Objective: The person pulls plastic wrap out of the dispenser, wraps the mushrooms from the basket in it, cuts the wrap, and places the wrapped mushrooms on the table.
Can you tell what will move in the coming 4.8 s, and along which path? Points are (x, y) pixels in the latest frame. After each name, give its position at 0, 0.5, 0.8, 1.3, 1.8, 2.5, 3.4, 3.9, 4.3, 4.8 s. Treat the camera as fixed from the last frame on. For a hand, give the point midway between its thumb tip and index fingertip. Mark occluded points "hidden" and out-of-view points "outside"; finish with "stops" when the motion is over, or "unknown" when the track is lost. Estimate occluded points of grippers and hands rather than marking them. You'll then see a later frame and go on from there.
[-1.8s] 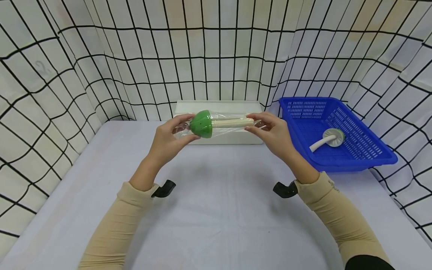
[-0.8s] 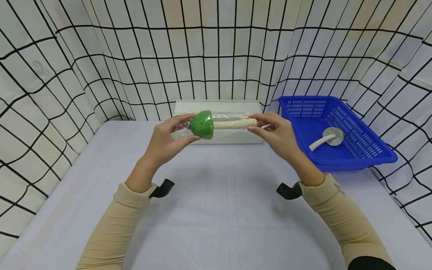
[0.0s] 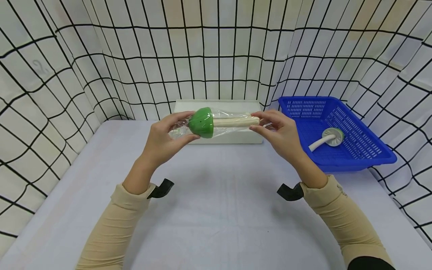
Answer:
green-capped toy mushroom: (217, 123) (217, 124) (219, 125) (218, 127) (219, 128) (220, 135) (221, 155) (218, 160) stops
clear plastic wrap sheet: (225, 127) (225, 128) (226, 130) (226, 131) (226, 132) (226, 136) (226, 154) stops
left hand: (188, 128) (187, 130) (187, 131) (186, 131) (186, 132) (189, 138) (193, 153) (191, 157) stops
right hand: (244, 122) (245, 124) (246, 125) (248, 127) (251, 128) (250, 134) (240, 151) (235, 154) (234, 158) (233, 161)

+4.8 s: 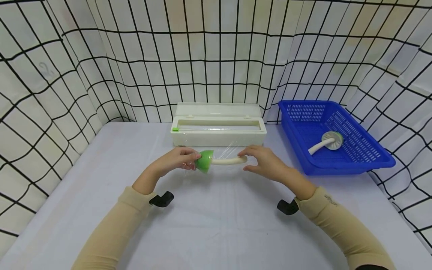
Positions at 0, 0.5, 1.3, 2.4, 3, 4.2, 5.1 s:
green-capped toy mushroom: (217, 161) (216, 159) (216, 154) (214, 146) (213, 144) (213, 142) (215, 149)
clear plastic wrap sheet: (223, 154) (222, 151) (221, 146) (218, 141) (218, 141) (219, 141) (220, 147)
left hand: (193, 158) (192, 157) (194, 152) (192, 148) (190, 145) (192, 142) (190, 150)
right hand: (233, 162) (230, 158) (230, 155) (228, 143) (228, 143) (227, 146) (227, 150)

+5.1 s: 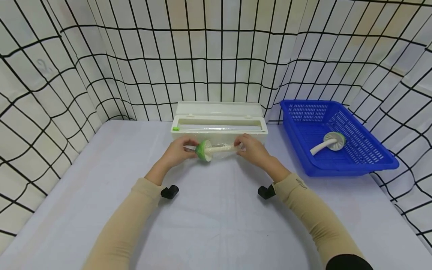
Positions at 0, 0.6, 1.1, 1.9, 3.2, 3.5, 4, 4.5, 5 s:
green-capped toy mushroom: (215, 149) (214, 150) (215, 150) (207, 152) stops
clear plastic wrap sheet: (220, 146) (219, 146) (220, 147) (218, 145) (206, 147) stops
green sliding cutter tab: (175, 128) (175, 128) (175, 128) (175, 128) (178, 130) (178, 130) (182, 129) (185, 130) (187, 130)
left hand: (190, 150) (192, 151) (190, 150) (170, 126) stops
right hand: (227, 150) (232, 149) (230, 147) (214, 131) (171, 128) (171, 128) (176, 128) (179, 129) (180, 129)

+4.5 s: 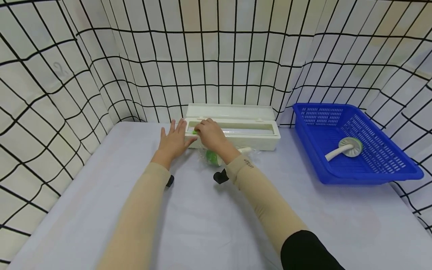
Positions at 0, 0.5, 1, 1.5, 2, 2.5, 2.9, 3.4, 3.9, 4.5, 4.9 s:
green sliding cutter tab: (195, 133) (197, 133) (199, 133) (200, 133) (201, 133) (202, 132) (202, 132) (205, 133) (227, 133) stops
right hand: (189, 131) (191, 132) (192, 132) (195, 132) (195, 132) (195, 133) (196, 134) (200, 133) (220, 133) stops

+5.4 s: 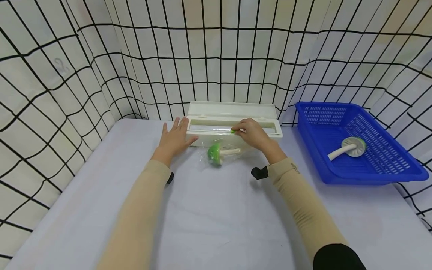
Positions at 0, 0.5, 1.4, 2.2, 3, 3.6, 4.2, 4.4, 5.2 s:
clear plastic wrap sheet: (229, 149) (229, 149) (229, 149) (229, 149) (229, 149) (229, 149) (236, 152) stops
green sliding cutter tab: (234, 131) (252, 132) (258, 133) (274, 133) (278, 133) (278, 133) hidden hidden (278, 133)
left hand: (184, 127) (185, 127) (185, 127) (185, 127) (184, 127) (186, 126) (189, 130) (189, 134) (192, 142)
right hand: (226, 132) (243, 133) (250, 133) (265, 133) (270, 132) (269, 133) (260, 137) (260, 137) (264, 144)

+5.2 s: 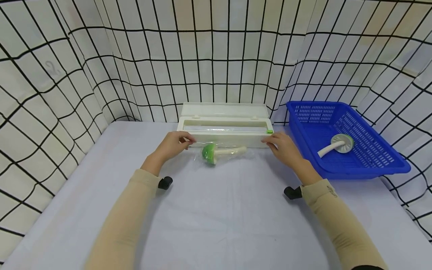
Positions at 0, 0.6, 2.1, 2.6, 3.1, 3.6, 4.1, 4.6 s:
clear plastic wrap sheet: (225, 149) (225, 152) (226, 149) (226, 149) (226, 154) (225, 157) stops
left hand: (186, 142) (185, 147) (195, 150) stops
right hand: (257, 143) (256, 157) (239, 151) (235, 152) (236, 155) (235, 158) stops

